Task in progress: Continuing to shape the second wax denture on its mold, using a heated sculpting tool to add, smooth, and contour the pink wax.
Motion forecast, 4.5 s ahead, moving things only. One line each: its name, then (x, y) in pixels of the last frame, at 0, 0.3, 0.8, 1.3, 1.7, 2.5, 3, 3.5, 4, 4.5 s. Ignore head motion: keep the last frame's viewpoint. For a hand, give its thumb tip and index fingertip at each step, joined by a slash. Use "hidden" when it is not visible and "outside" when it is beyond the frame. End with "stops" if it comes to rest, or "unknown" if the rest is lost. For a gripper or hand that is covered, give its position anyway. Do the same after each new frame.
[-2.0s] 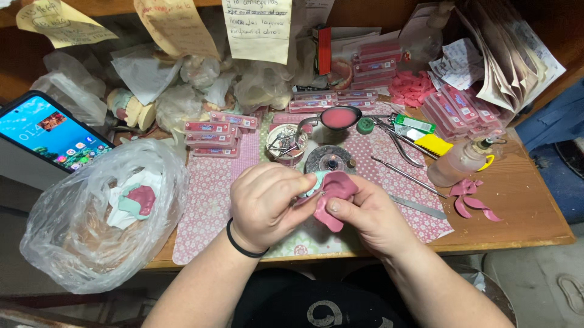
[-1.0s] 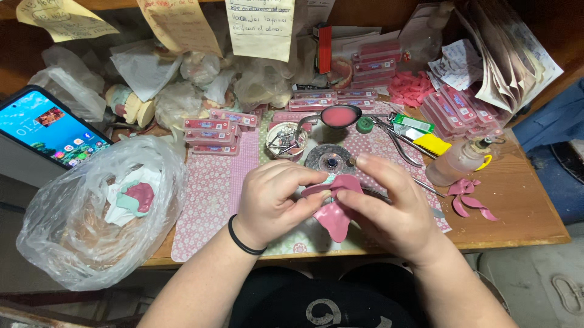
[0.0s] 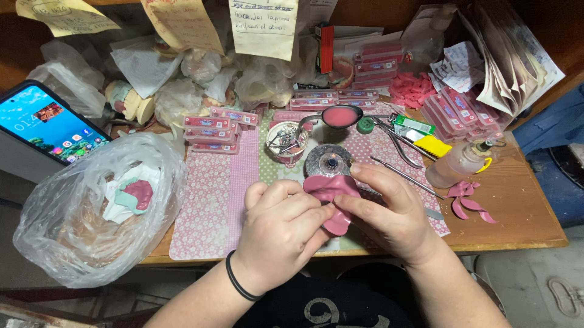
green dental mold with pink wax sheet: (331, 198) (331, 193) (329, 198) (333, 196) (344, 195) (355, 192) (345, 190) (345, 186) (352, 185) (351, 183)
left hand: (328, 221)/(331, 213) (344, 227)/(338, 202) (341, 225)/(337, 219) (344, 215)/(319, 225) (333, 204)/(339, 186) (347, 221)/(358, 204) (343, 213)/(342, 182) (332, 206)/(333, 196) (338, 211)/(341, 200) (338, 207)/(338, 197)
right hand: (346, 208)/(339, 199) (345, 212)/(343, 196) (342, 216)/(338, 197) (345, 219)/(344, 198) (343, 218)/(346, 194) (353, 215)/(356, 193) (353, 214)/(350, 198) (341, 225)/(344, 196) (346, 210)/(349, 200) (347, 209)/(347, 195)

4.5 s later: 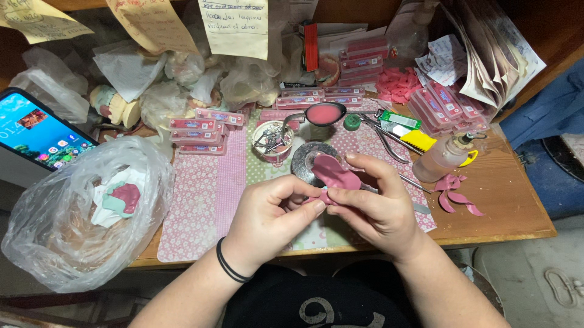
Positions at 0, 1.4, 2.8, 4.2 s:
green dental mold with pink wax sheet: (334, 180) (333, 193) (315, 198) (315, 197)
left hand: (322, 204)/(321, 195) (314, 192)/(314, 168) (305, 187)/(297, 166) (303, 183)/(289, 155)
right hand: (332, 206)/(330, 192) (365, 180)/(351, 160) (342, 210)/(345, 169) (340, 211)/(345, 170)

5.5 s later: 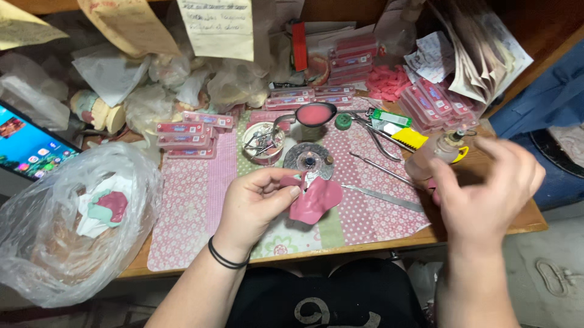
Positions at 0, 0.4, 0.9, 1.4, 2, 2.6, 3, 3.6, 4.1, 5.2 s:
green dental mold with pink wax sheet: (313, 196) (308, 194) (307, 187) (308, 188) (305, 198) (299, 198) (305, 195) (303, 197) stops
plastic alcohol torch bottle: (433, 157) (424, 174) (331, 222) (333, 220) (429, 159) (427, 158) (421, 157) stops
flat-handled metal scalpel: (383, 197) (383, 197) (383, 197) (383, 197) (383, 197) (383, 197) (362, 191) (369, 178) (386, 211) (351, 214)
left hand: (299, 192)/(300, 174) (296, 189)/(295, 172) (292, 186)/(291, 169) (293, 186)/(292, 171) (294, 190)/(296, 174) (294, 190)/(298, 177) (299, 211)/(304, 173) (292, 208)/(302, 177) (297, 206)/(308, 172) (288, 209)/(304, 181)
right hand: (433, 160)/(477, 143) (404, 179)/(444, 156) (315, 244)/(339, 205) (317, 238)/(342, 202) (412, 169)/(440, 145) (431, 167)/(466, 145) (391, 206)/(389, 197) (391, 204)/(375, 190) (361, 212)/(352, 198) (323, 217)/(329, 213)

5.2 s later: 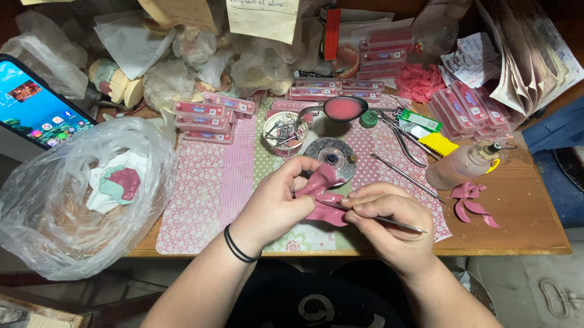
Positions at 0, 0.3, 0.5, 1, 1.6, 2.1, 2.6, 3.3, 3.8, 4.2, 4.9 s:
green dental mold with pink wax sheet: (323, 196) (323, 197) (323, 197) (324, 198) (325, 189) (321, 179) (324, 188) stops
flat-handled metal scalpel: (381, 219) (383, 217) (384, 215) (387, 212) (435, 205) (429, 204) (409, 222) (371, 241) (370, 237) (370, 236) (379, 236)
left hand: (309, 205)/(329, 177) (308, 204)/(328, 180) (310, 203)/(326, 177) (324, 198)/(330, 170) (331, 197)/(330, 168) (320, 184)/(317, 161) (325, 194)/(320, 163) (317, 197)/(322, 171) (322, 198)/(324, 171) (322, 198)/(324, 171) (314, 195)/(328, 174)
right hand: (348, 218)/(356, 214) (349, 217)/(357, 214) (354, 214)/(362, 212) (352, 211)/(364, 211) (420, 196)/(401, 184) (416, 194)/(401, 179) (369, 206)/(380, 198) (334, 216)/(340, 213) (333, 212)/(339, 210) (334, 212)/(339, 211) (338, 211)/(350, 214)

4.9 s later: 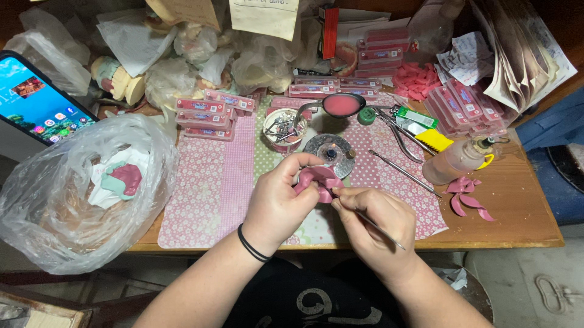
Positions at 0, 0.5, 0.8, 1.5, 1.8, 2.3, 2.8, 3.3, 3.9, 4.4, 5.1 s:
plastic alcohol torch bottle: (454, 161) (454, 161) (454, 161) (454, 161) (454, 161) (446, 170) (359, 206) (372, 208) (415, 174) stops
flat-handled metal scalpel: (372, 223) (372, 233) (374, 226) (378, 228) (489, 236) (469, 193) (386, 223) (397, 224) (440, 193) (391, 236) (365, 228)
left hand: (310, 189)/(325, 168) (309, 188)/(324, 168) (311, 188)/(322, 167) (313, 184)/(320, 165) (317, 177)/(323, 160) (306, 173)/(308, 159) (304, 177)/(301, 162) (306, 173)/(304, 162) (319, 184)/(312, 162) (314, 184)/(318, 163) (316, 183)/(317, 171)
right hand: (334, 204)/(345, 207) (338, 207)/(347, 210) (339, 207)/(345, 208) (344, 208)/(351, 208) (493, 210)/(481, 197) (422, 179)/(475, 180) (338, 221)/(383, 216) (351, 219)/(394, 214) (401, 189)/(445, 179) (365, 218)/(369, 205) (334, 211)/(344, 213)

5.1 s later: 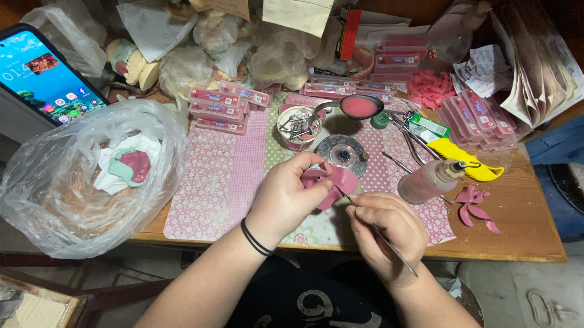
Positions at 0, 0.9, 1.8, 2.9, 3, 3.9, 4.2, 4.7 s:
green dental mold with pink wax sheet: (330, 183) (329, 185) (329, 191) (324, 185) (324, 183) (355, 200) (347, 203) (337, 214)
flat-handled metal scalpel: (379, 232) (372, 239) (381, 246) (405, 247) (396, 233) (376, 219) (373, 215) (366, 208)
left hand: (328, 183)/(330, 172) (327, 182)/(330, 179) (327, 191)/(333, 180) (323, 179)/(323, 169) (319, 178)/(321, 161) (358, 231)/(347, 179) (356, 248)/(346, 177) (343, 212)/(346, 169)
right hand: (348, 213)/(358, 216) (346, 218)/(353, 222) (351, 226)/(360, 231) (382, 217)/(377, 202) (376, 211)/(371, 210) (360, 200)/(386, 195) (349, 201)/(380, 198) (342, 210)/(369, 198)

